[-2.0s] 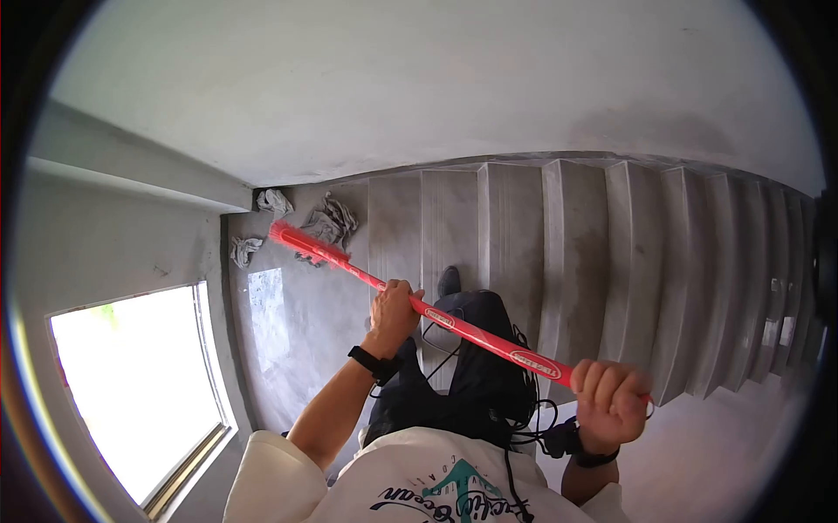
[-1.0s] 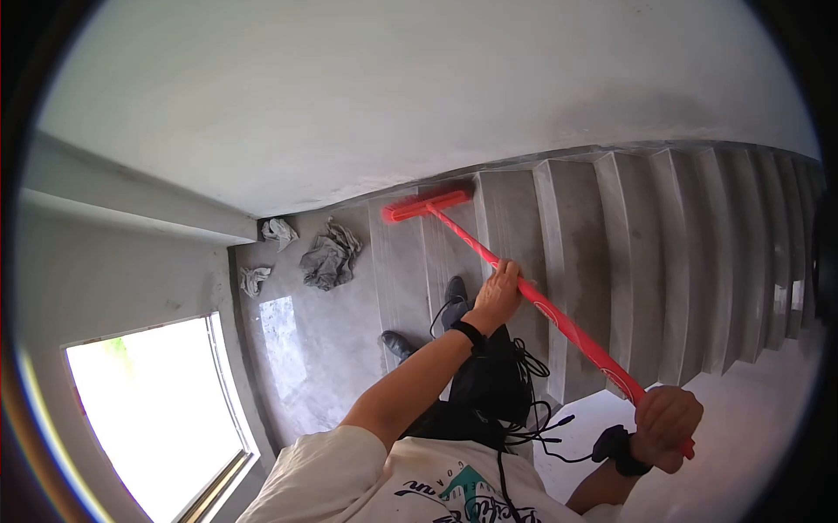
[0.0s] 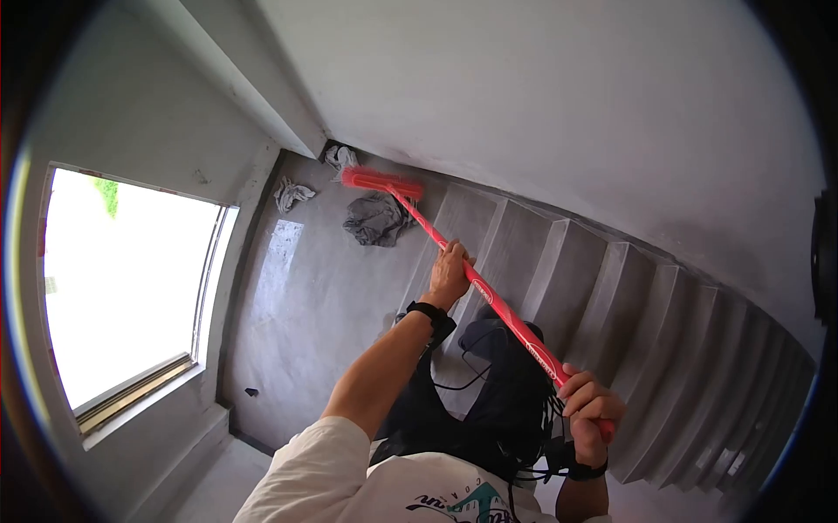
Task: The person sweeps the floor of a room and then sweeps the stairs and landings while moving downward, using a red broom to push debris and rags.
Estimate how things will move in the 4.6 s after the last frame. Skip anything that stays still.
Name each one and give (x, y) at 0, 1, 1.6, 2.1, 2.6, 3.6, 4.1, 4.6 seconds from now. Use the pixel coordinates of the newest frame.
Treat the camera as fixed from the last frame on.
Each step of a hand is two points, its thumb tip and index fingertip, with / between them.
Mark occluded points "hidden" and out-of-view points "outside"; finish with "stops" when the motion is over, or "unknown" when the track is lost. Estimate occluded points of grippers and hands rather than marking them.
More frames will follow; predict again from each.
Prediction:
red broom: (448, 248) (353, 150) (320, 175) (292, 177) (261, 163) (247, 160) (285, 175) (304, 150)
light gray rag: (340, 158) (340, 158) (277, 192) (329, 272) stops
light gray rag: (292, 194) (292, 194) (292, 194) (255, 202) (323, 230) stops
left hand: (472, 260)/(463, 254) (406, 159)/(400, 168) (374, 171)/(367, 182) (334, 164)/(323, 170) (301, 141)/(297, 151) (285, 136)/(282, 147) (336, 163)/(331, 173) (352, 130)/(349, 141)
right hand: (573, 424)/(575, 422) (524, 88)/(536, 105) (453, 112)/(469, 123) (348, 165)/(351, 161) (298, 122)/(314, 120) (280, 94)/(298, 95) (321, 146)/(341, 144) (345, 89)/(368, 90)

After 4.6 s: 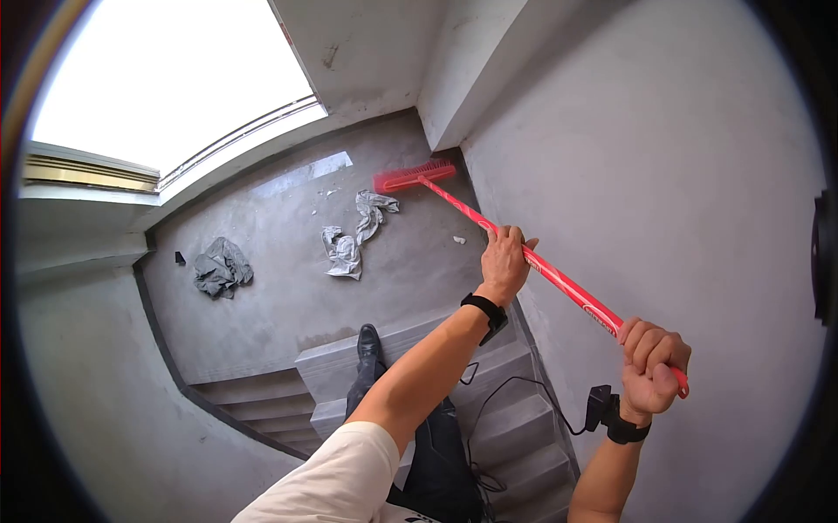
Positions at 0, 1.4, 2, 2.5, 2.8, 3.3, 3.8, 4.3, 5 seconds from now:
red broom: (492, 229) (534, 279) (550, 360) (469, 334) (449, 317) (428, 331) (301, 368) (362, 381) (395, 204)
light gray rag: (342, 252) (342, 252) (342, 252) (342, 252) (342, 252) (342, 252) (247, 283) (180, 268) (268, 231)
light gray rag: (375, 212) (375, 212) (375, 212) (375, 212) (375, 212) (375, 212) (375, 212) (375, 212) (306, 208)
small white scrap: (458, 239) (458, 239) (458, 239) (451, 260) (394, 290) (394, 290) (314, 286) (226, 279) (251, 266)
left hand: (535, 242)/(519, 243) (551, 294)/(540, 289) (541, 389)/(542, 380) (477, 362)/(478, 360) (468, 336)/(466, 334) (471, 351)/(470, 349) (358, 378)/(357, 374) (444, 393)/(437, 390) (428, 208)/(428, 207)
right hand: (659, 364)/(655, 369) (643, 409)/(638, 415) outside outside (390, 488)/(413, 502) outside outside unknown

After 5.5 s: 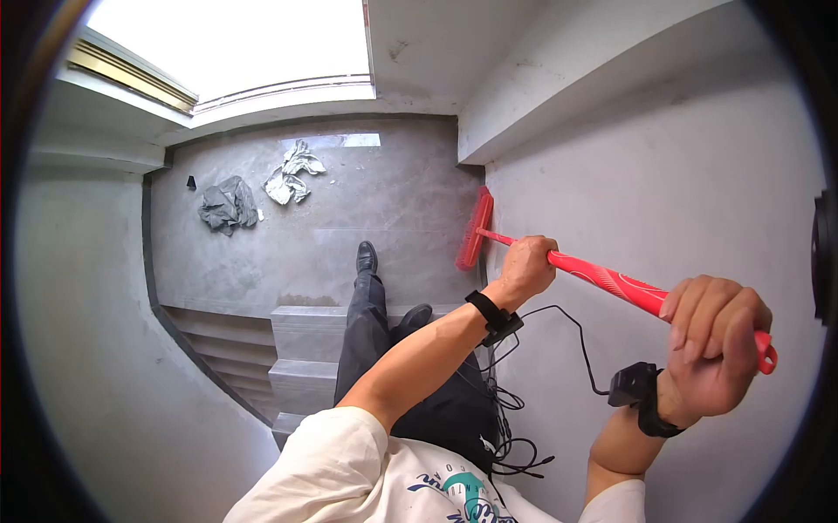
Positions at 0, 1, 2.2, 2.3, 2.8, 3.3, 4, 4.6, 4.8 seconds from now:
red broom: (526, 248) (378, 141) (144, 125) (136, 133) (229, 157) (272, 264) (215, 278) (225, 326) (199, 314)
left hand: (545, 256)/(547, 255) (454, 190)/(452, 185) (197, 123)/(203, 120) (189, 127)/(193, 127) (328, 131)/(327, 129) (335, 235)/(333, 237) (254, 214)/(249, 215) (261, 279)/(267, 281) (223, 266)/(226, 266)
right hand: (732, 314)/(709, 346) (336, 76)/(416, 108) (56, 123)/(65, 125) (53, 129)/(63, 128) unknown

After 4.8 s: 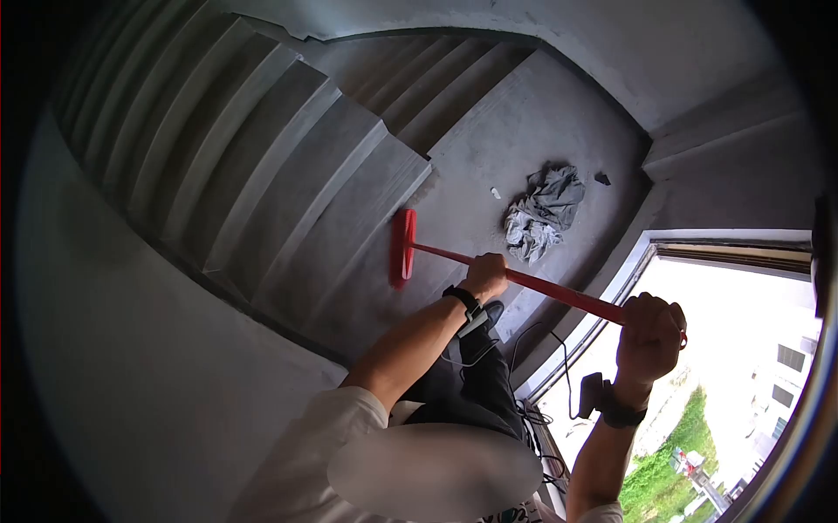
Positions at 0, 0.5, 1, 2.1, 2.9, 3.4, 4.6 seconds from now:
red broom: (482, 265) (563, 242) (524, 283) (611, 223) (631, 327) (574, 483) (668, 332)
left hand: (502, 275)/(501, 275) (602, 257)/(595, 257) (541, 278)/(529, 284) (617, 264)/(601, 265) (599, 344)/(597, 333) (531, 466)/(533, 461) (626, 347)/(620, 342)
right hand: (663, 317)/(657, 338) (783, 315)/(773, 338) (698, 281)/(697, 299) (764, 288)/(758, 299) outside outside (765, 306)/(751, 323)

